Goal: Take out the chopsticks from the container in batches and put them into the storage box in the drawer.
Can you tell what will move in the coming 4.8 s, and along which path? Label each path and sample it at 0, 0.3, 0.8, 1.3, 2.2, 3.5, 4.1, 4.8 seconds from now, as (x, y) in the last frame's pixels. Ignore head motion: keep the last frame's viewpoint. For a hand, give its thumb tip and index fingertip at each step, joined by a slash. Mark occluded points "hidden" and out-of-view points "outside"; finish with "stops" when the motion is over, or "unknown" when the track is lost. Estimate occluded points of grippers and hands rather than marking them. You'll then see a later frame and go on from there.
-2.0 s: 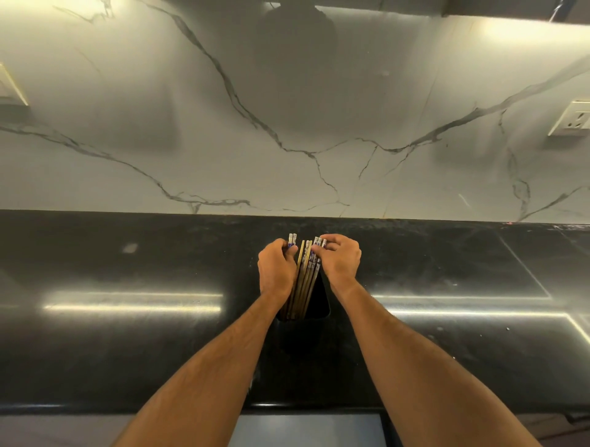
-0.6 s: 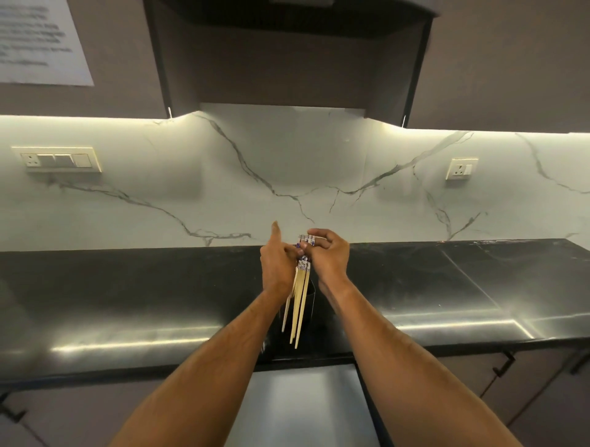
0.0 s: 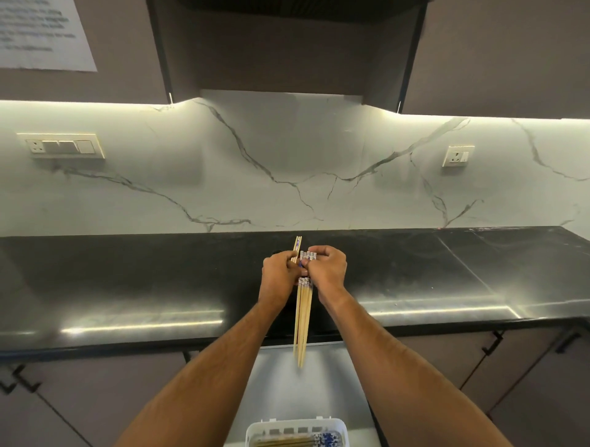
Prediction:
large bunch of wooden chopsticks: (303, 309) (309, 308) (299, 320) (291, 332) (298, 440) hidden hidden hidden
white plastic storage box: (297, 437) (297, 437) (297, 437) (297, 437) (297, 437) (297, 437) (298, 446) outside
left hand: (304, 265)/(305, 260) (316, 295)/(322, 302) (313, 311)/(312, 314) (299, 340)/(303, 335) (274, 446)/(277, 445) (255, 421)/(251, 415) (248, 430)/(254, 435) (260, 410)/(252, 405)
right hand: (302, 260)/(309, 250) (320, 260)/(326, 251) (319, 259)/(318, 278) (323, 336)/(320, 332) (315, 444)/(316, 438) (352, 402)/(346, 412) (350, 410)/(341, 425) (329, 392)/(335, 408)

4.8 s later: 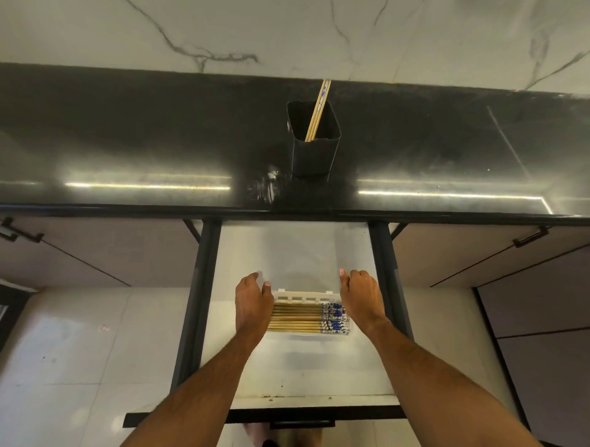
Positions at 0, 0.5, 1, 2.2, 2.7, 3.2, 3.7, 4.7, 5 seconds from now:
small bunch of wooden chopsticks: (317, 114) (317, 114) (317, 114) (324, 76) (346, 13) (324, 47) (313, 65) (304, 89) (299, 96)
left hand: (267, 280)/(259, 274) (277, 178)/(272, 165) (317, 89)/(308, 75) (318, 92)/(324, 95) (319, 55)/(328, 55) (303, 31)/(309, 30) (294, 54)/(299, 42) (297, 80)/(298, 70) (295, 92)/(296, 81)
right hand: (342, 271)/(346, 284) (351, 183)/(358, 190) (346, 86)/(351, 96) (336, 41)/(343, 28) outside (399, 10)/outside (373, 79)/(369, 76) (380, 82)/(352, 106) (325, 113)/(322, 116)

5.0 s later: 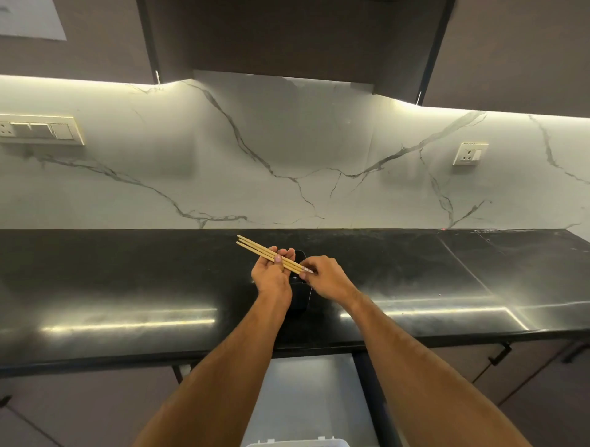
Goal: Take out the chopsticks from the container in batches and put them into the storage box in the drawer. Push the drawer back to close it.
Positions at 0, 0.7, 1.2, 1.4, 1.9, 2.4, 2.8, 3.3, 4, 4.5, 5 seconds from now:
small bunch of wooden chopsticks: (281, 261) (288, 298) (296, 384) (300, 428) outside outside hidden hidden hidden hidden hidden
white plastic storage box: (298, 443) (298, 443) (298, 443) (298, 443) (298, 443) (298, 443) outside outside outside stops
left hand: (278, 258)/(278, 251) (271, 303)/(271, 289) (273, 391)/(275, 389) (276, 433)/(278, 432) outside outside outside outside outside outside outside
right hand: (300, 272)/(299, 274) (312, 303)/(309, 309) (323, 384)/(319, 384) (321, 430)/(322, 427) outside outside (362, 437)/outside (350, 435)/outside outside outside outside

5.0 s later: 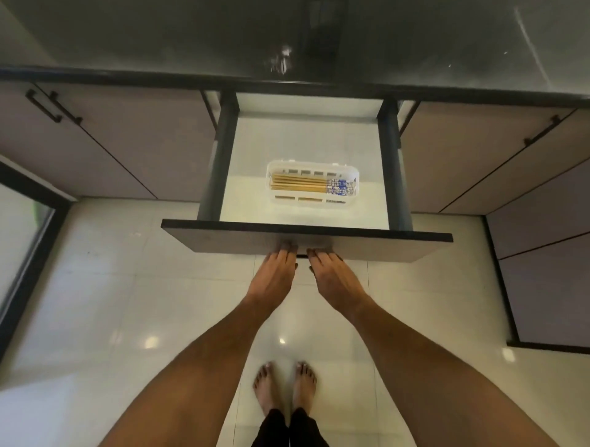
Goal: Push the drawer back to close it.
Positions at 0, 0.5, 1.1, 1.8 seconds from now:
kitchen drawer with white interior: (308, 178) (306, 173) (308, 134) (309, 128)
left hand: (293, 268)/(293, 247) (284, 271)/(296, 243) (290, 218)/(299, 189) (293, 152)/(304, 127)
right hand: (316, 272)/(312, 255) (307, 259)/(303, 240) (307, 201)/(304, 185) (308, 130)/(308, 132)

